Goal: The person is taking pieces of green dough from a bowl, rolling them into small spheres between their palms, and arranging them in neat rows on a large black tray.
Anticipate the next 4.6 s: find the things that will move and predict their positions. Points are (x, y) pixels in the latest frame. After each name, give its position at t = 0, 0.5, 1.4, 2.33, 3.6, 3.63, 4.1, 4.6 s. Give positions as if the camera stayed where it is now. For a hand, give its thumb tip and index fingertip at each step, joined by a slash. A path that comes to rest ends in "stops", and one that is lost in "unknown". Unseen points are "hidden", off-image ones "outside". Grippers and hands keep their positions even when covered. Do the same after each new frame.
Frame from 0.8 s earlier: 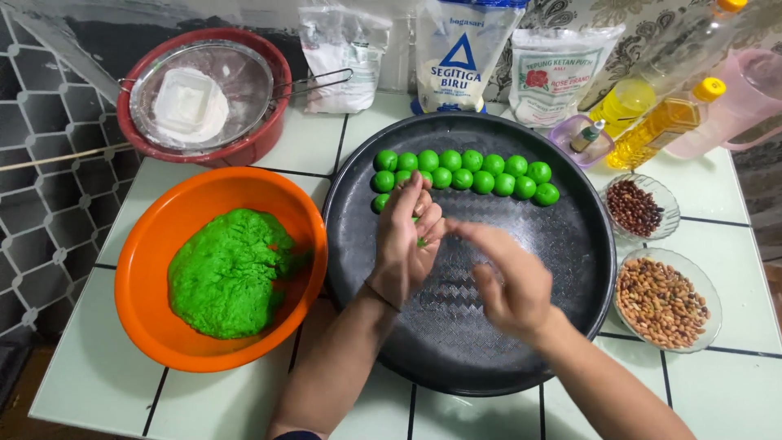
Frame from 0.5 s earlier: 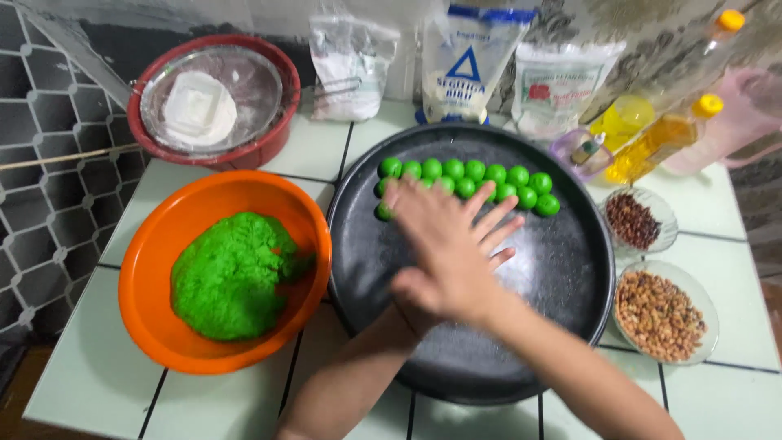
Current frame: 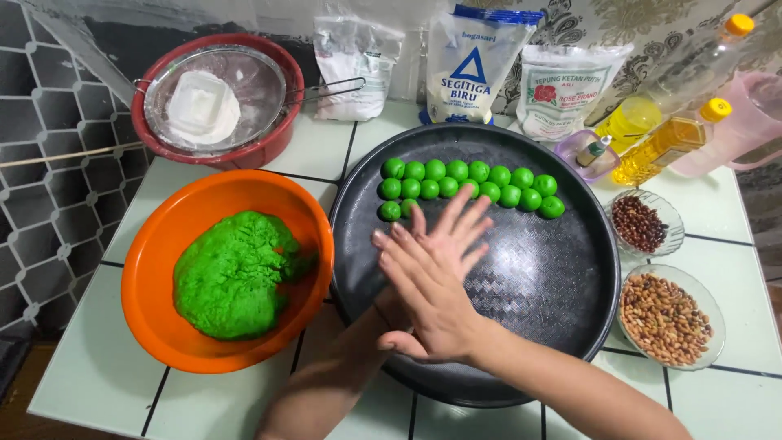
left hand: (414, 200)/(462, 182) (411, 209)/(466, 187) (439, 198)/(490, 185) (458, 216)/(501, 202) (433, 206)/(497, 192) (437, 212)/(499, 197) (432, 199)/(497, 194) (439, 191)/(505, 188)
right hand: (381, 341)/(381, 249) (422, 298)/(420, 244) (444, 259)/(447, 215) (460, 262)/(459, 225) (451, 274)/(454, 232) (461, 264)/(462, 221) (456, 268)/(453, 226) (463, 258)/(458, 216)

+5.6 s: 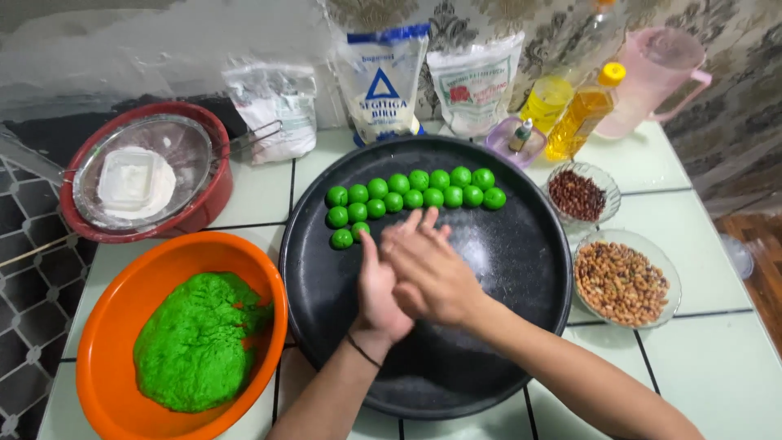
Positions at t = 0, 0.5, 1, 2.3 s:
left hand: (368, 225)/(431, 209) (397, 239)/(456, 224) (352, 227)/(408, 200) (371, 228)/(426, 204)
right hand: (393, 287)/(382, 245) (389, 300)/(368, 267) (383, 284)/(365, 248) (391, 252)/(375, 222)

